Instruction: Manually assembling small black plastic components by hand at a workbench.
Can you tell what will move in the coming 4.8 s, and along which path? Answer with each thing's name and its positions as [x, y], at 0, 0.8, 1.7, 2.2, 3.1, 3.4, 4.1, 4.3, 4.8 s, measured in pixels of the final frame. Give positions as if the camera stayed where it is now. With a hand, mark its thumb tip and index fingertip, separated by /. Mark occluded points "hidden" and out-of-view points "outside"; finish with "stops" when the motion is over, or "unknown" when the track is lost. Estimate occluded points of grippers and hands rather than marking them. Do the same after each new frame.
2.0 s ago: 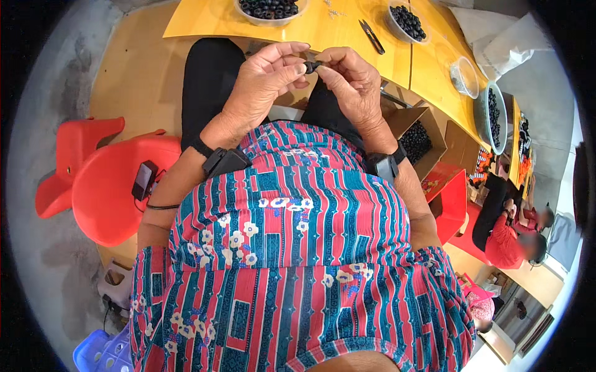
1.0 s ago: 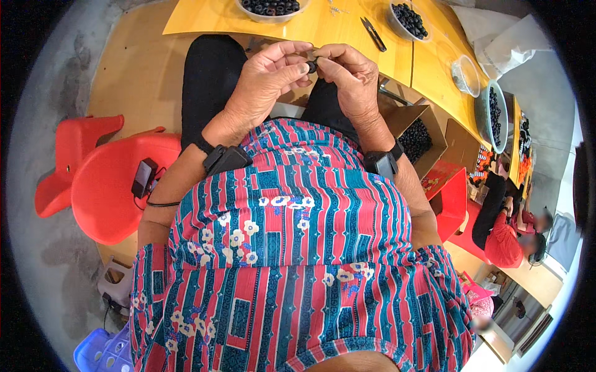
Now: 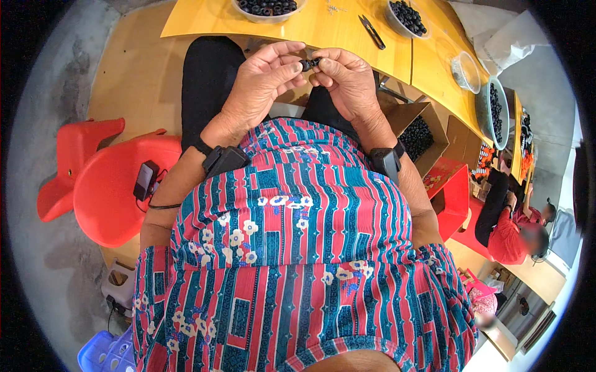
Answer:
small black plastic component: [307, 64] [304, 69] [295, 70] [296, 69] [293, 70] [293, 75] [290, 82] [286, 79] [287, 75]
right hand: [324, 61]/[316, 55] [317, 66]/[311, 60] [304, 74]/[302, 65] [307, 71]/[305, 65] [306, 72]/[302, 68] [304, 76]/[301, 72] [298, 83]/[299, 78] [295, 81]/[298, 76] [297, 75]/[294, 67]

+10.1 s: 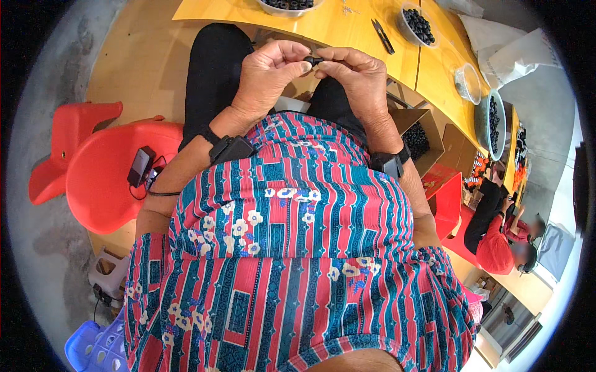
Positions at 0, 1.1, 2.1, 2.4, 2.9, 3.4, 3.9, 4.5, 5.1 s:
small black plastic component: [311, 61] [312, 69] [320, 64] [321, 65] [321, 64] [319, 63] [320, 58] [330, 63] [326, 65]
left hand: [306, 67]/[306, 53] [307, 74]/[309, 61] [315, 72]/[319, 55] [317, 72]/[320, 54] [314, 69]/[317, 53] [311, 68]/[318, 53] [315, 64]/[322, 49] [338, 79]/[339, 43] [333, 79]/[335, 50]
right hand: [324, 65]/[321, 56] [320, 72]/[318, 67] [336, 65]/[320, 74] [338, 61]/[322, 75] [338, 58]/[323, 73] [336, 59]/[317, 71] [328, 62]/[317, 66] [325, 75]/[330, 56] [321, 78]/[328, 60]

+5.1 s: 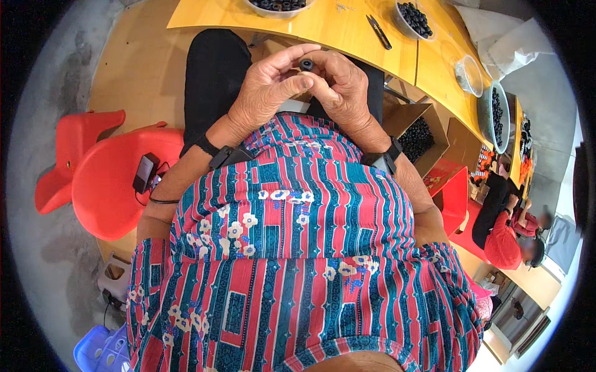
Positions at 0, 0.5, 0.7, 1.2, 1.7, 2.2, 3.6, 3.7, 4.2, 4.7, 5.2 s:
small black plastic component: [306, 65] [301, 60] [301, 60] [296, 64] [297, 57] [302, 57] [310, 62] [311, 61] [313, 62] [307, 58] [309, 53]
left hand: [313, 78]/[316, 50] [312, 71]/[317, 49] [311, 69]/[316, 50] [306, 69]/[307, 54] [301, 61]/[307, 50] [286, 52]/[297, 45] [291, 54]/[308, 48] [293, 55]/[310, 46] [295, 54]/[313, 43] [323, 76]/[317, 45] [299, 51]/[311, 45]
right hand: [302, 79]/[308, 60] [300, 72]/[302, 54] [303, 70]/[302, 53] [302, 68]/[296, 58] [301, 64]/[297, 53] [299, 67]/[301, 45] [306, 74]/[305, 57] [307, 72]/[306, 54] [306, 73]/[308, 54] [306, 66]/[306, 52] [309, 61]/[303, 53]

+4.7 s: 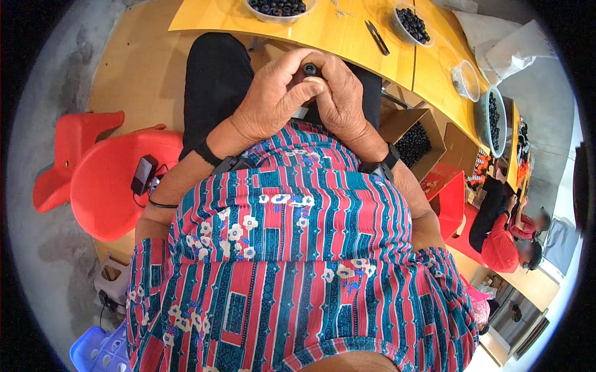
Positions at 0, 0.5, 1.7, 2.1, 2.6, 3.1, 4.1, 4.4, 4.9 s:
small black plastic component: [309, 70] [311, 65] [389, 43] outside hidden hidden hidden hidden hidden
small round black plastic component: hidden hidden hidden hidden hidden outside [253, 1] [274, 37] [292, 42]
left hand: [325, 88]/[319, 57] [302, 63]/[313, 57] [370, 36]/[379, 30] [329, 22]/[335, 20] [262, 16]/[275, 15] [256, 12]/[271, 10] [237, 13]/[247, 5] [270, 38]/[270, 31] [289, 41]/[290, 36]
right hand: [309, 78]/[309, 64] [311, 73]/[306, 64] [380, 50]/[389, 34] outside outside outside [257, 6]/outside [278, 42]/[276, 33] [303, 44]/[295, 39]

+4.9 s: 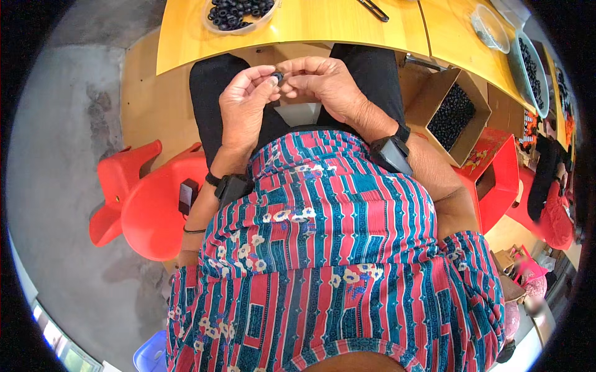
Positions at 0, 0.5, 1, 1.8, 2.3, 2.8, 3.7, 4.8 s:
small round black plastic component: [277, 77] [282, 75] [284, 79] [281, 79] [282, 79] [285, 82] [284, 83] [300, 90]
left hand: [272, 80]/[272, 70] [276, 78]/[275, 69] [278, 81]/[276, 72] [276, 81]/[274, 73] [276, 81]/[276, 73] [278, 83]/[278, 75] [278, 83]/[275, 72] [298, 95]/[295, 77]
right hand: [292, 77]/[281, 70] [292, 76]/[285, 71] [294, 79]/[288, 77] [291, 81]/[285, 75] [293, 80]/[284, 70] [295, 81]/[286, 74] [292, 82]/[286, 80] [308, 77]/[295, 85]

